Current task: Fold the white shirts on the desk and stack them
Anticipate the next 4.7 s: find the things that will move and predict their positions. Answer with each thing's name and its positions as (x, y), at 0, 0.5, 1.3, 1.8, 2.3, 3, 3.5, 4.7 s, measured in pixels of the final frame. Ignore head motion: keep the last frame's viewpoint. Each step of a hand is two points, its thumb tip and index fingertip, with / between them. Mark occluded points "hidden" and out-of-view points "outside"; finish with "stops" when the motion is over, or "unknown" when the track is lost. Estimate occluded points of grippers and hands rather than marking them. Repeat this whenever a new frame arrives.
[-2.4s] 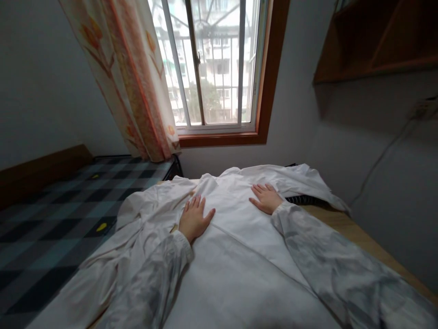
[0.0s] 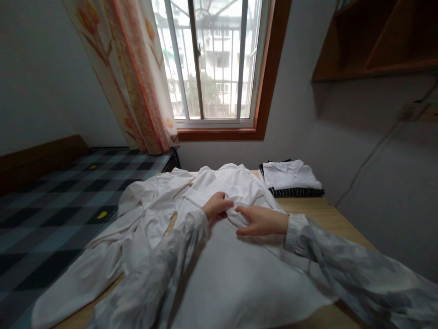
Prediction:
white long-sleeved shirt: (234, 238) (234, 240) (233, 234) (235, 234) (234, 234) (234, 232) (230, 232) (224, 230)
left hand: (237, 205)/(231, 203) (221, 196)/(218, 193) (212, 202)/(212, 197) (208, 213)/(203, 213) (205, 211)/(201, 210) (195, 185)/(192, 189) (182, 188)/(180, 189) (208, 198)/(204, 198)
right hand: (239, 233)/(234, 215) (234, 239)/(226, 224) (267, 186)/(265, 182) (271, 189)/(270, 185) (268, 192)/(270, 190) (268, 185)/(265, 181) (262, 182)/(261, 183) (241, 173)/(244, 173)

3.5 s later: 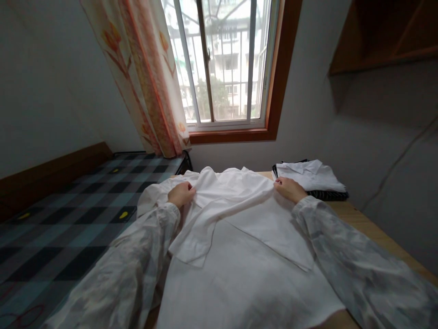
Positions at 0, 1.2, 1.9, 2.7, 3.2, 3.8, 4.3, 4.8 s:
left hand: (195, 189)/(193, 190) (221, 199)/(216, 200) (214, 205)/(203, 206) (214, 201)/(212, 201) (208, 208)/(200, 209) (216, 224)/(202, 216) (216, 205)/(207, 212) (237, 213)/(237, 199)
right hand: (276, 184)/(275, 185) (253, 175)/(256, 174) (265, 178)/(266, 177) (281, 191)/(277, 191) (290, 187)/(287, 187) (286, 192)/(280, 188) (275, 201)/(269, 199) (255, 205)/(249, 197)

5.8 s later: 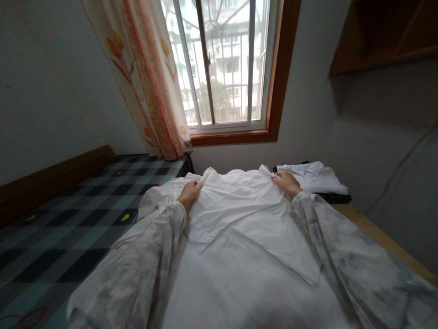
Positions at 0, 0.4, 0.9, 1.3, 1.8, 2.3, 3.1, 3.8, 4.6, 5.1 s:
left hand: (203, 184)/(200, 189) (196, 193)/(193, 195) (202, 180)/(200, 184) (196, 182)/(197, 186) (195, 178)/(195, 180) (208, 186)/(202, 179) (190, 182)/(191, 184) (219, 204)/(218, 192) (225, 215)/(220, 204) (212, 219)/(205, 225)
right hand: (273, 178)/(273, 179) (274, 189)/(274, 190) unknown

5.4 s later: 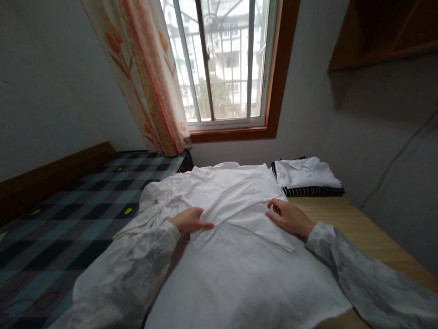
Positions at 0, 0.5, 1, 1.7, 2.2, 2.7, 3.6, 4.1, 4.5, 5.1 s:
left hand: (215, 227)/(203, 225) (208, 219)/(201, 212) (229, 214)/(230, 201) stops
right hand: (268, 212)/(269, 210) (272, 206)/(270, 197) (276, 187)/(279, 190) (290, 184)/(287, 189) (280, 190)/(281, 189) unknown

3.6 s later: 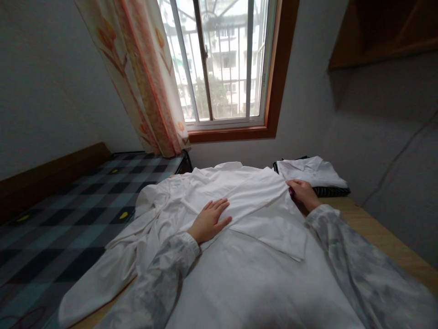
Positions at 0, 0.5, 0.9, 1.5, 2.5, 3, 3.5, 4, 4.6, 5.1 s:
left hand: (231, 219)/(232, 205) (231, 219)/(231, 205) (231, 220)/(232, 205) (231, 221)/(232, 206) (228, 213)/(220, 199) (208, 186)/(198, 176) (204, 183)/(193, 177) (202, 209)/(198, 202) (211, 222)/(205, 205) (231, 242)/(233, 217)
right hand: (285, 180)/(290, 189) (272, 180)/(277, 182) (264, 174)/(271, 174) (271, 169)/(268, 166) (256, 181)/(263, 173) (255, 182)/(261, 174) (255, 181)/(262, 173) (271, 214)/(266, 199) (273, 215)/(269, 199) (264, 223)/(259, 203)

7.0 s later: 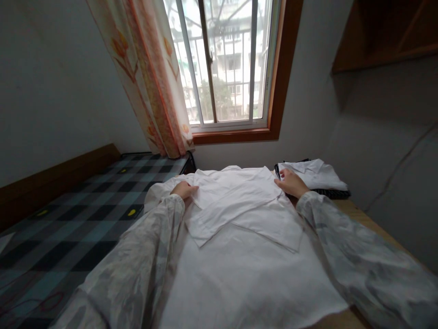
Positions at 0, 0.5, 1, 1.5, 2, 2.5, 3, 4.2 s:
white long-sleeved shirt: (243, 231) (242, 228) (244, 227) (244, 228) (243, 233) (241, 234) (250, 234) (253, 232)
left hand: (198, 188)/(192, 193) (197, 181)/(195, 183) unknown
right hand: (275, 180)/(278, 174) (274, 178)/(272, 178) (278, 179)/(276, 176) (280, 183)/(278, 181) (278, 189)/(280, 182) (238, 198)/(239, 188) (240, 191)/(240, 186) (229, 171)/(230, 170)

